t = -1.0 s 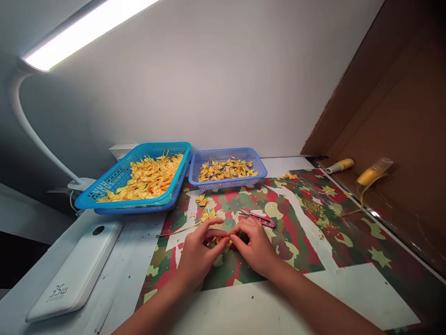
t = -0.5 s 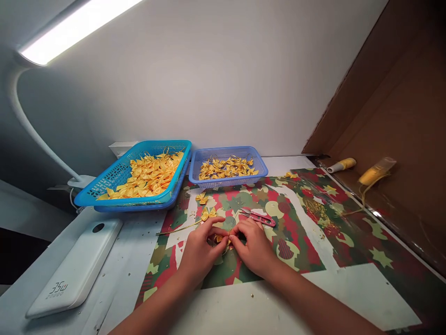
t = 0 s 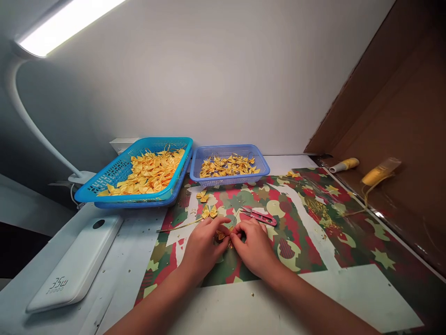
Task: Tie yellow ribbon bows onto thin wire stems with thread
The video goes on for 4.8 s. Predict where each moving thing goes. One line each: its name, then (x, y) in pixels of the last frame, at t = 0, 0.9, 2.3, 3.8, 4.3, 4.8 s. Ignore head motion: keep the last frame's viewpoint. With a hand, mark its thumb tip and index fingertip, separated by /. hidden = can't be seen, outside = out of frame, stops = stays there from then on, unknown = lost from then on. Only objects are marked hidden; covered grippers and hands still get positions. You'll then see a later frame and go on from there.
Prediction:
left hand: (225, 236)/(231, 224) (230, 231)/(227, 227) (228, 232)/(225, 234) (227, 230)/(227, 234) stops
right hand: (234, 234)/(233, 241) (238, 228)/(236, 231) (233, 230)/(232, 233) (233, 229)/(235, 235) stops

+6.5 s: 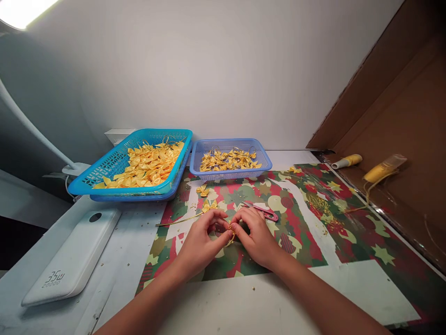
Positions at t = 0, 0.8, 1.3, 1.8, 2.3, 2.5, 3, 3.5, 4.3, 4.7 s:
left hand: (233, 228)/(228, 219) (228, 226)/(225, 220) (230, 225)/(226, 221) (233, 228)/(230, 225) (238, 232)/(235, 241) (236, 231)/(231, 242) (233, 230)/(237, 228) (232, 230)/(235, 234) (232, 227)/(233, 232) (230, 226)/(231, 232)
right hand: (234, 223)/(234, 231) (233, 228)/(234, 232) (233, 228)/(233, 235) (232, 225)/(233, 234) (238, 226)/(238, 231) (238, 228)/(240, 235) (241, 227)/(243, 235) (236, 229)/(235, 236) (232, 226)/(236, 231) (232, 224)/(236, 231)

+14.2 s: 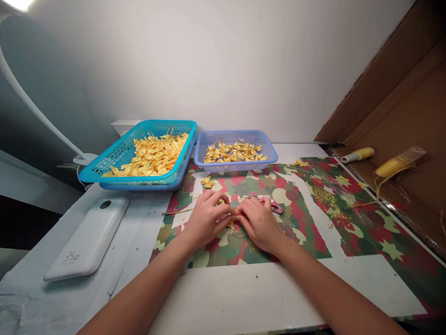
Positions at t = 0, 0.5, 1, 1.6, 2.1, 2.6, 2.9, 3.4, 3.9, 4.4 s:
left hand: (234, 214)/(234, 216) (232, 216)/(233, 219) (232, 215)/(231, 220) (231, 216)/(228, 219) (229, 216)/(235, 215) (236, 216)/(237, 215) (230, 214)/(237, 211) (238, 214)/(236, 219) (245, 212)/(240, 216) (241, 207)/(241, 211)
right hand: (240, 213)/(240, 219) (241, 212)/(240, 219) (241, 212)/(241, 220) (242, 211)/(242, 218) (244, 210)/(245, 218) (246, 210)/(246, 216) (246, 209)/(246, 216) (246, 208)/(246, 214) (246, 207)/(246, 213) (239, 213)/(242, 206)

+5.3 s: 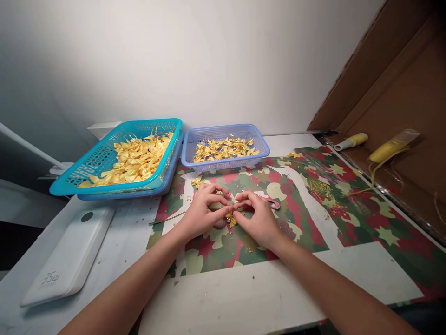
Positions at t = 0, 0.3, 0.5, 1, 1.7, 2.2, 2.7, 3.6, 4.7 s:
yellow ribbon bow with thread: (231, 218) (232, 218) (233, 219) (233, 218) (235, 219) (236, 217) (236, 215) (236, 211) (238, 212)
right hand: (235, 211)/(236, 203) (236, 207)/(229, 204) (234, 207)/(228, 209) (235, 207)/(235, 212) (237, 204)/(237, 212) (237, 205)/(237, 212) (237, 204)/(238, 210) (239, 202)/(240, 209) (243, 199)/(243, 206)

